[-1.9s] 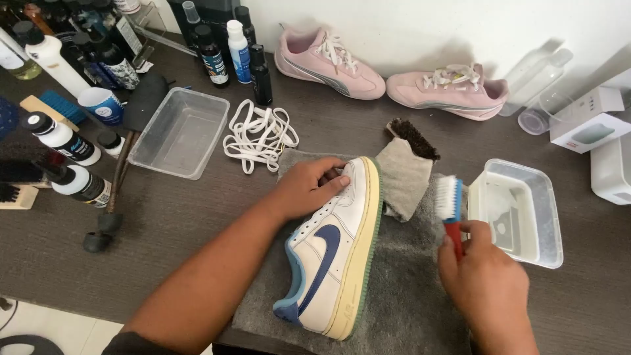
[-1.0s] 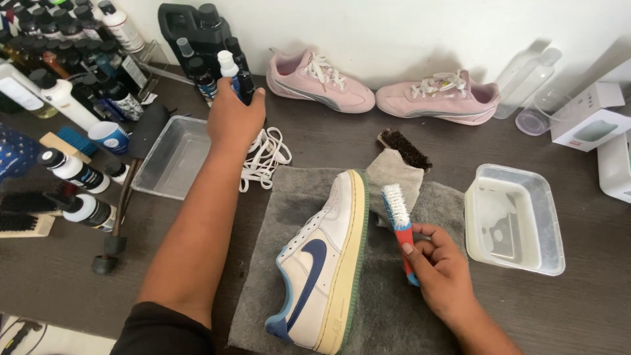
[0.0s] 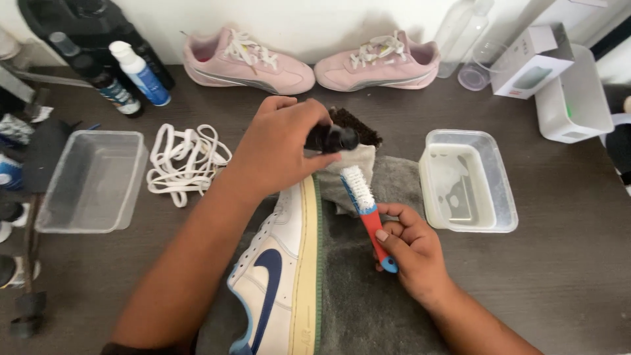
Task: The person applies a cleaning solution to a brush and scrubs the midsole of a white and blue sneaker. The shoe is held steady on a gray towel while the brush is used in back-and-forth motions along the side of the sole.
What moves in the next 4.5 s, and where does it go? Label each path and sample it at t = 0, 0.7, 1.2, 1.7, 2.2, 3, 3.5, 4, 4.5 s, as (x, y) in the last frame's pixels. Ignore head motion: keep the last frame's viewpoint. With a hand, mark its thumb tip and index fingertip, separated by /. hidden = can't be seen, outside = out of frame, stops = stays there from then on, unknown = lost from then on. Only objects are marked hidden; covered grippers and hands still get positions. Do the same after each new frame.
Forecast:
small black bottle: (323, 139) (343, 160) (347, 167) (343, 160) (341, 157) (340, 154) (337, 152) (331, 146) (325, 139)
left hand: (336, 161)/(323, 130) (330, 166)/(337, 146) (330, 163)/(345, 153) (343, 139)/(348, 153) (339, 138)/(349, 154) (341, 137)/(349, 153) (334, 134)/(347, 151) (325, 127)/(341, 145) (320, 125)/(336, 138)

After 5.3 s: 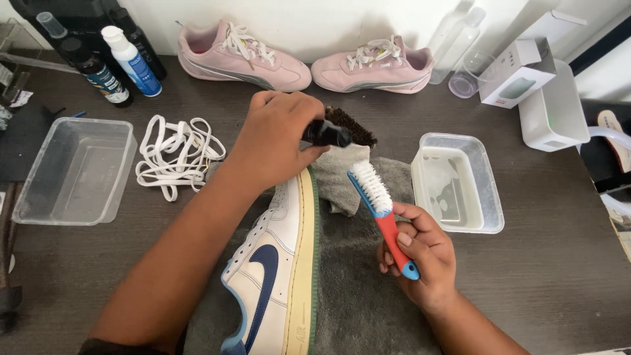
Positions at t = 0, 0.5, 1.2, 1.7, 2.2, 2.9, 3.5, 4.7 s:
red and blue scrub brush: (383, 215) (381, 215) (378, 215) (377, 216) (375, 217) (390, 214) (576, 170) (462, 181)
small black bottle: (319, 133) (211, 71) (163, 76) (162, 77) (160, 78) (168, 80) (174, 82) (174, 82)
white and blue sneaker: (276, 266) (276, 266) (276, 266) (276, 266) (276, 266) (276, 266) (276, 266) (284, 239)
left hand: (325, 148)/(319, 121) (229, 76)/(206, 59) (176, 76)/(158, 62) (173, 76)/(157, 63) (170, 73)/(152, 61) (204, 82)/(194, 53) (284, 151)/(288, 142) (280, 166)/(292, 163)
right hand: (403, 235)/(390, 206) (400, 235)/(389, 205) (397, 235)/(386, 207) (396, 237)/(385, 207) (394, 239)/(384, 210) (406, 238)/(402, 207) (575, 199)/(583, 185) (476, 198)/(471, 186)

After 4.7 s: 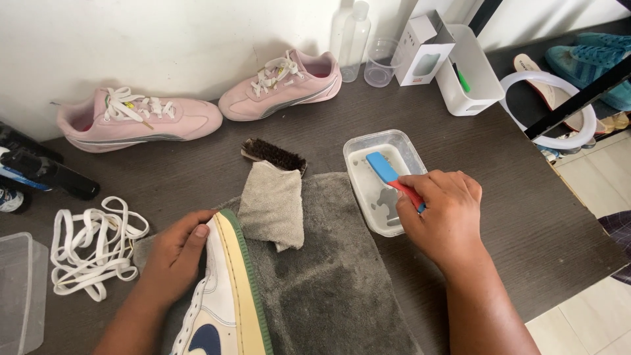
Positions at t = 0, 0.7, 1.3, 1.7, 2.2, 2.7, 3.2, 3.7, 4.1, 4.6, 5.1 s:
red and blue scrub brush: (392, 181) (392, 185) (399, 177) (408, 167) (423, 155) (427, 168) stops
right hand: (409, 195)/(402, 184) (407, 195)/(399, 185) (416, 189)/(409, 177) (426, 175)/(420, 163) (446, 168)/(431, 156) (441, 171)/(431, 174) (431, 164)/(428, 173) (430, 161)/(446, 183) stops

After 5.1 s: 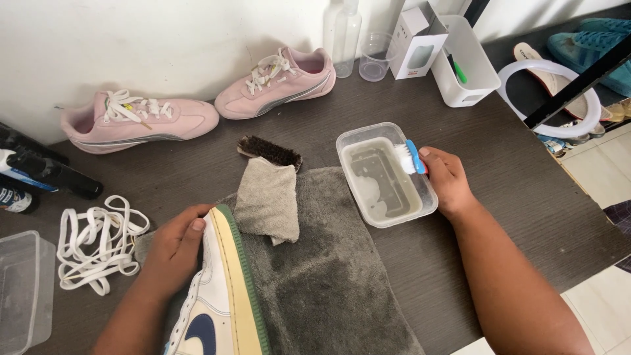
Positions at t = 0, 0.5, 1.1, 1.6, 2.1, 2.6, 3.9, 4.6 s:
right hand: (424, 152)/(436, 173) (423, 152)/(435, 174) (424, 152)/(436, 173) (423, 152)/(436, 173) (421, 153)/(424, 175) (422, 154)/(424, 175) (420, 149)/(422, 176) (421, 152)/(429, 176)

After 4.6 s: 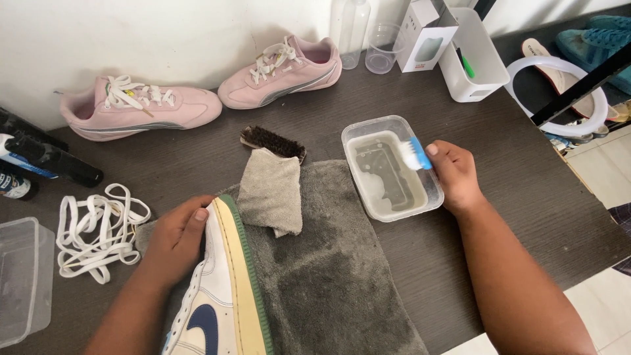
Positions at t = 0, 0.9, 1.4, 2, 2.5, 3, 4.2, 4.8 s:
red and blue scrub brush: (421, 156) (420, 158) (428, 155) (424, 156) (426, 158) (427, 158) (427, 164) (432, 164)
right hand: (428, 146)/(435, 170) (431, 148)/(436, 170) (436, 143)/(438, 169) (438, 141)/(436, 168) (439, 138)/(436, 167) (437, 140)/(442, 168) (438, 143)/(441, 173) (450, 138)/(439, 169)

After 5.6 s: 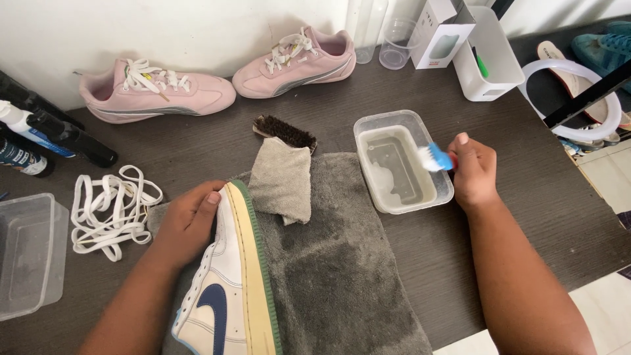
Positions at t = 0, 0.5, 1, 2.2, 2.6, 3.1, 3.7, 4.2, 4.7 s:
red and blue scrub brush: (442, 159) (440, 161) (459, 151) (460, 146) (459, 148) (450, 148) (455, 149) (427, 158) (428, 153)
right hand: (461, 134)/(450, 165) (449, 141)/(450, 171) (455, 137)/(457, 167) (459, 162)/(476, 127) (458, 162)/(547, 135) (451, 162)/(487, 120) (454, 164)/(516, 127) (434, 170)/(431, 148) (436, 163)/(437, 133)

